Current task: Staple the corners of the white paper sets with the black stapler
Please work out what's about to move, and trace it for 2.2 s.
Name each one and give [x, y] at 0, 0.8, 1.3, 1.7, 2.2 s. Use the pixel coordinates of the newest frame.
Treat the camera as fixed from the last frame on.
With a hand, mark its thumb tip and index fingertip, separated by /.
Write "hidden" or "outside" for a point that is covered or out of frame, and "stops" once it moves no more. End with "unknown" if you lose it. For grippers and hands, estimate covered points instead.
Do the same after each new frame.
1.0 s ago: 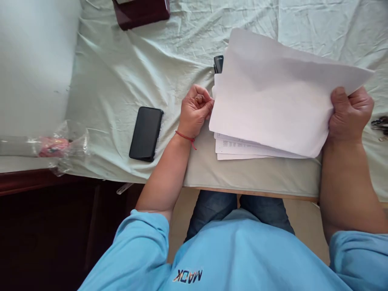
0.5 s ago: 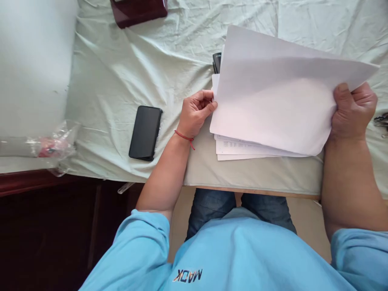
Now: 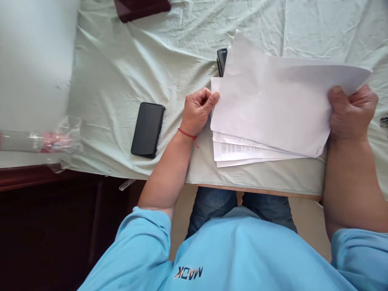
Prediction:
left hand: [219, 93]/[210, 107] [216, 91]/[208, 103] [215, 92]/[208, 89] [215, 92]/[215, 96] [214, 89]/[210, 101]

